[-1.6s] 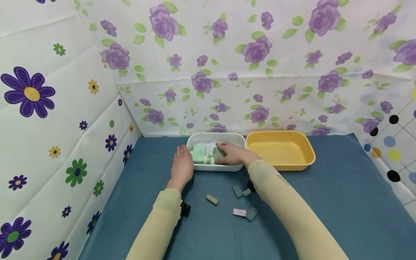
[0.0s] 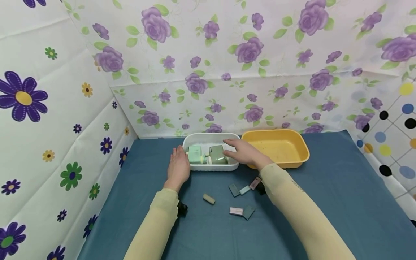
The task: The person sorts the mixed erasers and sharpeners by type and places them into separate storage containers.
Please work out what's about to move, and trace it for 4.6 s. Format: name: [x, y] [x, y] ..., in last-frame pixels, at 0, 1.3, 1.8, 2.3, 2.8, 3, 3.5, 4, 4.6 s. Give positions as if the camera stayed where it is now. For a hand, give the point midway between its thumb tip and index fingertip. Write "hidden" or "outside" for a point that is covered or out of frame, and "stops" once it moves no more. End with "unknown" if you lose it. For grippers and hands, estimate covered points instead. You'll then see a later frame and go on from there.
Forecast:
right hand: [221, 145] [254, 140] [286, 136] [299, 141] stops

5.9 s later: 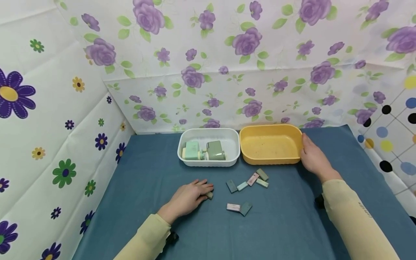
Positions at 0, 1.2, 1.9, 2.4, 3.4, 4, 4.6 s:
tan eraser: [209, 194] [212, 189] [218, 170] [222, 164] [247, 145] hidden hidden
left hand: [208, 191] [210, 187] [217, 170] [222, 164] [247, 141] [250, 149] [246, 151]

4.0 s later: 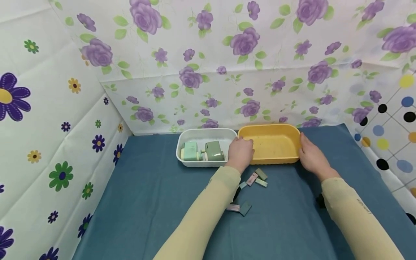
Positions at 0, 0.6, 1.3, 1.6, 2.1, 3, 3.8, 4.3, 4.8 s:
left hand: [249, 148] [245, 150] [242, 150] [235, 156] [229, 173] [226, 183] stops

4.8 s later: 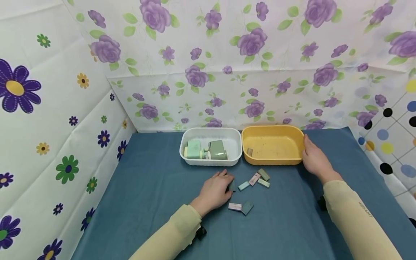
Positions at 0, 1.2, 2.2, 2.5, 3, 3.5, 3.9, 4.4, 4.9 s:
dark teal eraser: [232, 186] [234, 180] [235, 176] [236, 176] [237, 175] [240, 175] [243, 169] [247, 159] [251, 148]
left hand: [230, 183] [232, 178] [234, 174] [234, 174] [235, 173] [238, 173] [241, 167] [244, 157] [249, 146]

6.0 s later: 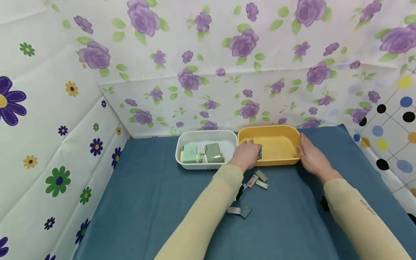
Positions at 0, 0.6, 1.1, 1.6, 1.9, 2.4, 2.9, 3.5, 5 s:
pale pink eraser: [233, 210] [233, 210] [233, 210] [233, 210] [233, 210] [233, 210] [234, 210] [235, 210] [247, 185]
left hand: [256, 152] [253, 148] [247, 146] [244, 151] [244, 159] [242, 191] [244, 210] [234, 208] [243, 183]

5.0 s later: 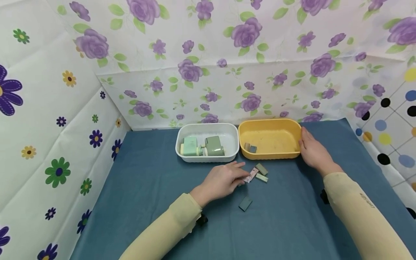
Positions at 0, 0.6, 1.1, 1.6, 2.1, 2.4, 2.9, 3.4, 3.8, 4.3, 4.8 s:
pale pink eraser: [247, 179] [254, 177] [255, 170] [257, 166] [256, 160] [255, 152] [253, 142] [255, 143] [257, 144] stops
left hand: [243, 177] [250, 174] [252, 168] [254, 165] [253, 159] [253, 152] [249, 141] stops

